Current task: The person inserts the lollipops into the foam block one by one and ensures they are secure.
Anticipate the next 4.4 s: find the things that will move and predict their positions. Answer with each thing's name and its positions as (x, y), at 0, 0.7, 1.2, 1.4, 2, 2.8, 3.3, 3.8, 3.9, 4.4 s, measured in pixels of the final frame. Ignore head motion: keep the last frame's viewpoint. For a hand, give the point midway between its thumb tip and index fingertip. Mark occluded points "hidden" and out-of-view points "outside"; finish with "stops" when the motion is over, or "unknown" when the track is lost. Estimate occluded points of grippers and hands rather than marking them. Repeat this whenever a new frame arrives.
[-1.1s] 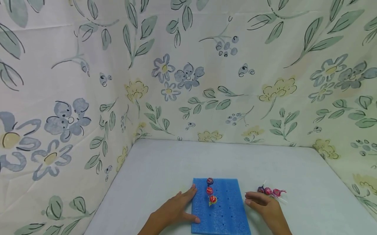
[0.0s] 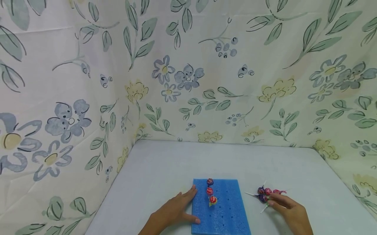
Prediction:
green-wrapped lollipop: hidden (271, 202) (271, 202) (271, 201) (272, 199) (269, 197) (266, 194) (258, 195) (256, 195) (248, 196)
right hand: (268, 198) (273, 198) (270, 201) (271, 202) (271, 198) (265, 196) (263, 196) (256, 201) (254, 201) (246, 202)

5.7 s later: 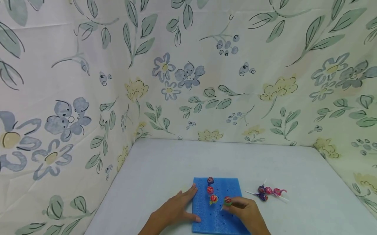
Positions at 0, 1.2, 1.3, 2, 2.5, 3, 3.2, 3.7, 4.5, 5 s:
green-wrapped lollipop: (228, 201) (216, 206) stops
right hand: (224, 207) (213, 212) (213, 212) (211, 215) (212, 215) (219, 212) (226, 208) (244, 200) (262, 195) (264, 195)

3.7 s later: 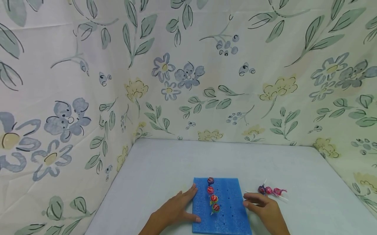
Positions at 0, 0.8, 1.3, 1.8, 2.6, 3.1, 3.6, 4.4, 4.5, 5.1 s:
right hand: (244, 200) (262, 195) (264, 195) (263, 196) (264, 198) (265, 197) (268, 193) (264, 193) stops

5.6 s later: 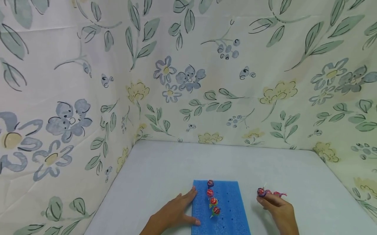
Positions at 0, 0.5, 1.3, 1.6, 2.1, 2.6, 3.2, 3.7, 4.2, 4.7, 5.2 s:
purple-wrapped lollipop: (261, 192) (253, 189) (241, 187) (237, 186) (230, 186) (225, 185) (221, 186) stops
right hand: (259, 198) (250, 195) (237, 191) (233, 191) (227, 189) (221, 189) (218, 191) (217, 192) (217, 193) (219, 192) (228, 191)

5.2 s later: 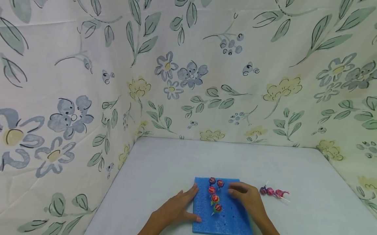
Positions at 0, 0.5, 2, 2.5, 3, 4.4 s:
pink-wrapped lollipop: (270, 191) (270, 191) (270, 191) (269, 192) (271, 191) (259, 188)
right hand: (229, 189) (248, 187) (273, 189) (271, 194) (274, 192) (258, 191)

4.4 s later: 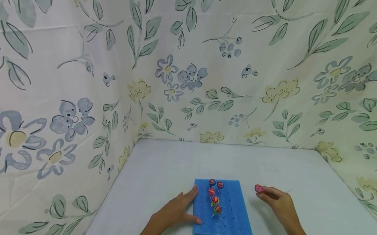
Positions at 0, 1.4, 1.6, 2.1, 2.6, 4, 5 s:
pink-wrapped lollipop: (259, 189) (234, 190) (231, 191) (226, 192) (227, 192) (222, 194) (222, 194)
right hand: (258, 192) (231, 194) (228, 195) (224, 197) (224, 198) (226, 198) (260, 193)

